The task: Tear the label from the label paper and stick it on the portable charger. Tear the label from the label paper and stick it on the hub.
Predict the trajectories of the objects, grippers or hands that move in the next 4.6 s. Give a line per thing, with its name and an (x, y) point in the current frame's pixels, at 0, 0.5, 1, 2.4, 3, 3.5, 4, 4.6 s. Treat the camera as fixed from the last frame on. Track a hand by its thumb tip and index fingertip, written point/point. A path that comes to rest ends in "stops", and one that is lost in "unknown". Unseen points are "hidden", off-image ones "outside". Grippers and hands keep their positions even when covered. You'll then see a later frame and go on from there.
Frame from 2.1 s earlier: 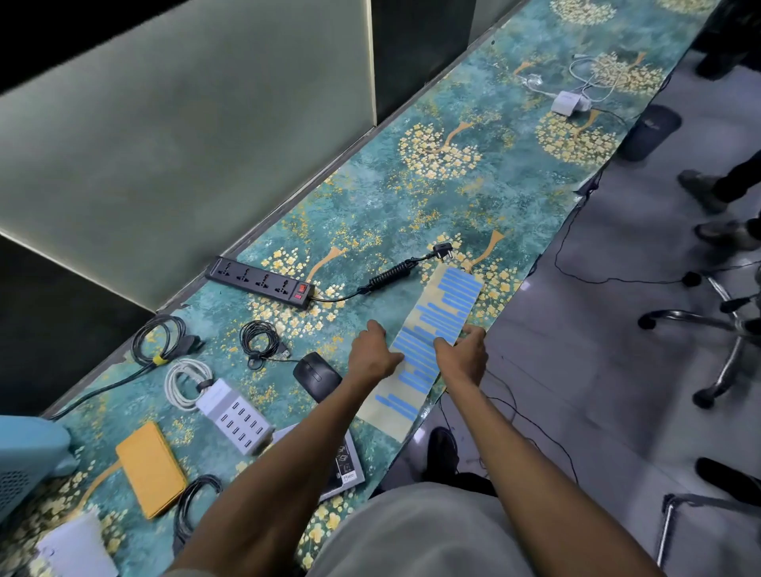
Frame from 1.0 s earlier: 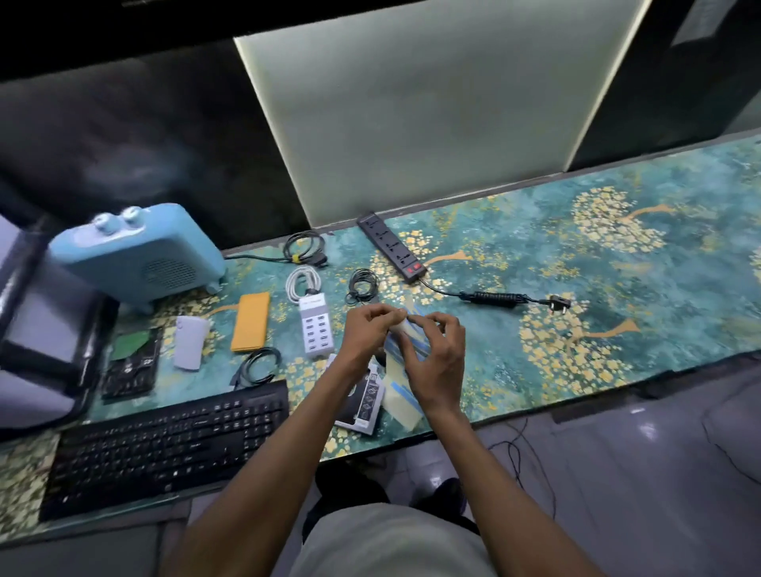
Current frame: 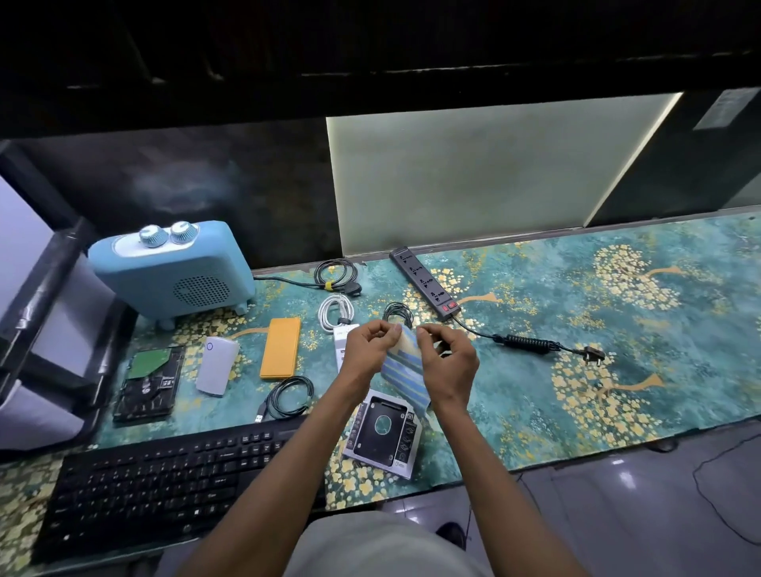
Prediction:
label sheet with blue stickers: (405, 371) (369, 411) (357, 403) (357, 403) (360, 396) (327, 392) (324, 390) (334, 392)
left hand: (400, 328)/(399, 339) (352, 352)/(346, 357) (302, 352)/(263, 336) (295, 351)/(259, 333) (372, 332)/(356, 334) (358, 323)/(351, 329) (340, 315)/(343, 337) (362, 347)/(356, 327)
right hand: (422, 331)/(419, 329) (372, 326)/(370, 324) (316, 345)/(319, 343) (333, 355)/(338, 355) (369, 344)/(377, 332) (353, 337)/(361, 331) (353, 331)/(353, 329) (378, 347)/(378, 335)

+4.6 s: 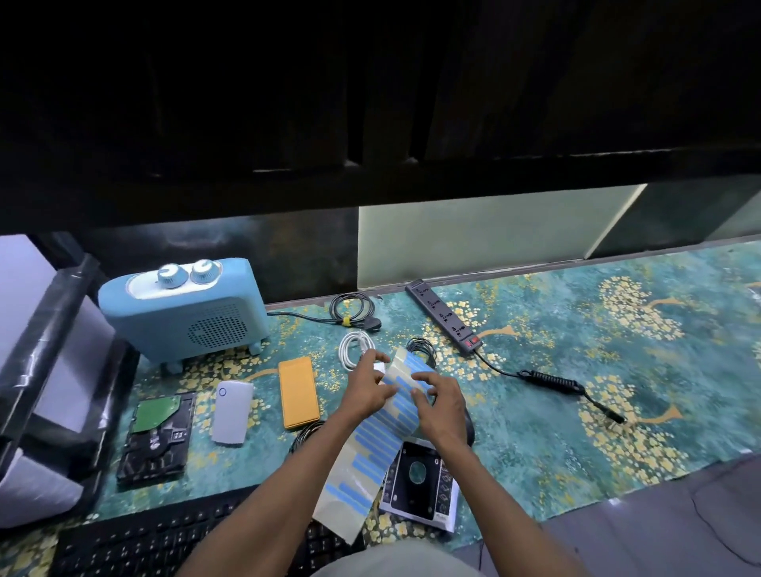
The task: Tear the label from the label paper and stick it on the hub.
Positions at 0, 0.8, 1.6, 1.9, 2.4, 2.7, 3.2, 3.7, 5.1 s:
label sheet with blue stickers: (375, 443) (349, 454) (357, 469) (363, 469) (379, 463) (380, 466) (372, 467) stops
left hand: (396, 390)/(388, 369) (384, 396)/(382, 375) (399, 410)/(383, 392) (402, 408)/(387, 387) (400, 409)/(389, 385) (407, 411)/(395, 390) (408, 416)/(401, 386) (411, 421)/(397, 392) (400, 419)/(391, 394)
right hand: (413, 389)/(412, 376) (386, 396)/(391, 389) (390, 403)/(391, 401) (388, 396)/(389, 394) (394, 391)/(395, 389) (397, 396)/(398, 395) (399, 399)/(396, 400) (404, 399)/(401, 400) (409, 393)/(406, 388)

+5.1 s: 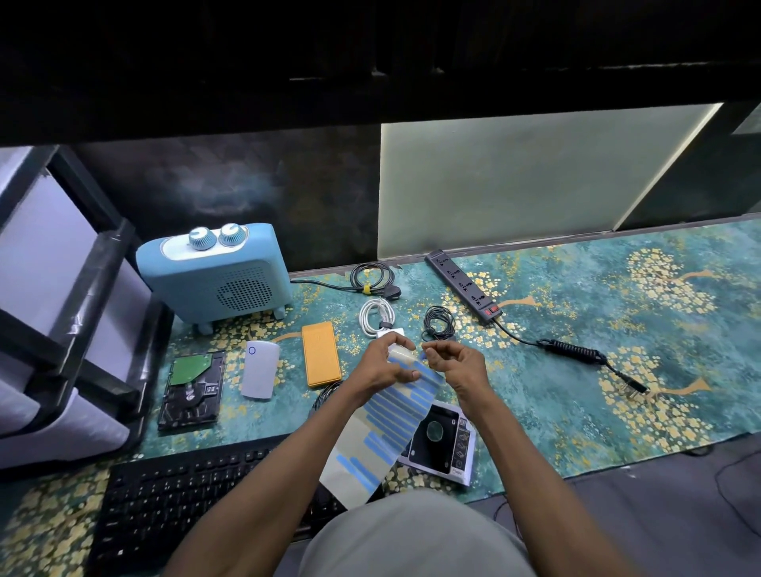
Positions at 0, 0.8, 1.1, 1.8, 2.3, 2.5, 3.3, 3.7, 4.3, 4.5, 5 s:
label sheet with blue stickers: (386, 422) (388, 419) (391, 412) (393, 416) (392, 414) (392, 415) (378, 416) (374, 417) (374, 416) (408, 409) (524, 402)
small blue label: hidden hidden hidden hidden hidden hidden hidden hidden (435, 350) (456, 352) (575, 370)
left hand: (419, 378)/(410, 354) (412, 373)/(412, 347) (417, 354)/(401, 333) (416, 354)/(398, 337) (408, 353)/(404, 342) (408, 353)/(405, 340) (419, 363)/(403, 331) (416, 373)/(407, 335) (423, 372)/(412, 338) (422, 353)/(421, 333) (511, 338)/(517, 332)
right hand: (427, 354)/(424, 350) (434, 355)/(436, 350) (428, 359)/(432, 345) (419, 365)/(420, 355) (413, 367)/(415, 356) (414, 367)/(418, 357) (419, 372)/(421, 359) (417, 374)/(420, 367) (440, 357)/(437, 354) (465, 359)/(459, 353) (574, 373)/(578, 372)

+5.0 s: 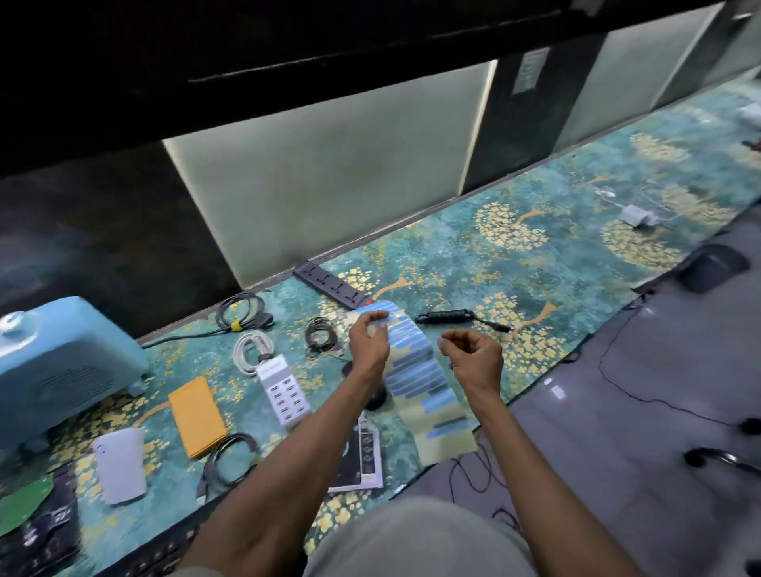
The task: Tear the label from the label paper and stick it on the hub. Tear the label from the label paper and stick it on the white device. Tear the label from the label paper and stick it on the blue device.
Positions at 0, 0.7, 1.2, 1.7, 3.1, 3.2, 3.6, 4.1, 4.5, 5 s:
small white device with round button: (120, 465) (120, 465) (123, 458) (175, 446) (133, 479) stops
small blue label: (441, 339) (336, 357) (187, 426) (184, 437) (137, 480) stops
left hand: (384, 328)/(388, 320) (285, 374)/(298, 366) (124, 474)/(83, 470) (157, 430)/(157, 426) (100, 474)/(94, 469) (98, 480)/(86, 476) (122, 454)/(106, 453) (309, 383)/(305, 373) (398, 360)/(382, 341) (402, 358)/(390, 351)
right hand: (442, 341)/(444, 340) (338, 363)/(338, 360) (178, 433)/(180, 430) (164, 448)/(182, 429) (132, 480)/(176, 478) (132, 480)/(175, 479) (180, 445)/(207, 455) (354, 372)/(362, 386) (435, 360)/(439, 354) (423, 356)/(438, 341)

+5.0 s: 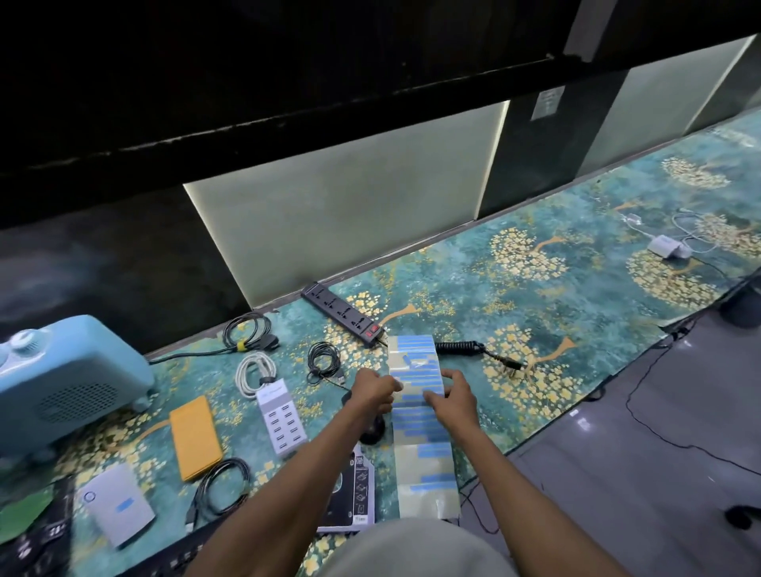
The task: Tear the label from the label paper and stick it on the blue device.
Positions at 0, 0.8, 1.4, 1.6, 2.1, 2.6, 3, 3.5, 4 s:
label sheet with blue stickers: (420, 422) (392, 407) (399, 408) (414, 405) (419, 394) stops
light blue heater with two knobs: (62, 387) (62, 387) (62, 387) (62, 387) (62, 387) (62, 387) (53, 387) (36, 399) (15, 379)
small blue label: hidden hidden hidden hidden (330, 392) (137, 415) (60, 388) (84, 402) (98, 356)
left hand: (400, 392)/(388, 384) (403, 366)/(390, 366) (400, 358)/(392, 361) (396, 352)/(395, 360) (314, 391)/(318, 391) (88, 430)/(71, 404) (29, 415)/(3, 358) (22, 422)/outside outside
right hand: (423, 390)/(440, 375) (401, 379)/(407, 365) (410, 373)/(416, 369) (405, 372)/(413, 370) (335, 396)/(334, 394) (140, 414)/(140, 415) (63, 389)/(61, 389) (86, 402)/(86, 400) (94, 364)/(116, 346)

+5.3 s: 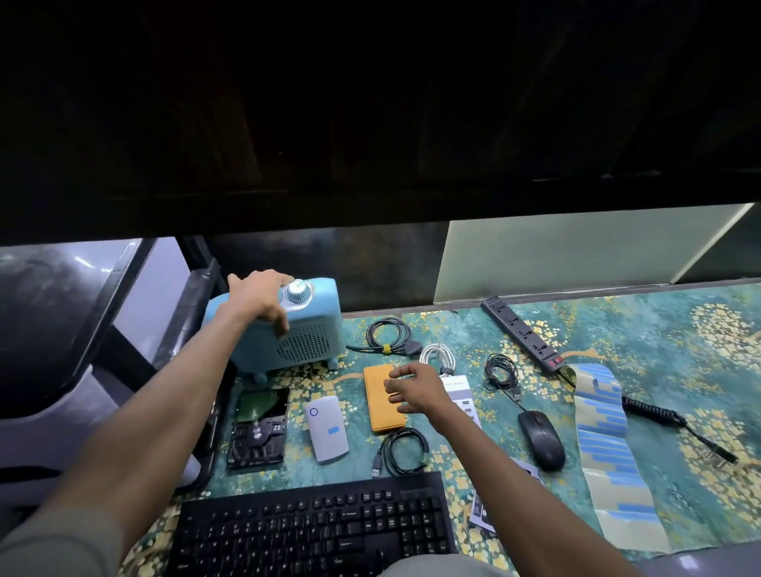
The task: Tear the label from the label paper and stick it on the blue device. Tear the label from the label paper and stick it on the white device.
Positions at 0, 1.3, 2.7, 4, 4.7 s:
label sheet with blue stickers: (609, 450) (609, 450) (570, 457) (572, 442) (572, 442)
left hand: (285, 343)/(294, 303) (556, 422)/(552, 408) (597, 425)/(580, 400) (486, 438)/(489, 432) (297, 449)/(271, 433)
right hand: (385, 384)/(392, 378) (612, 440)/(610, 428) (604, 428)/(612, 423) (513, 431)/(515, 431) (338, 427)/(335, 427)

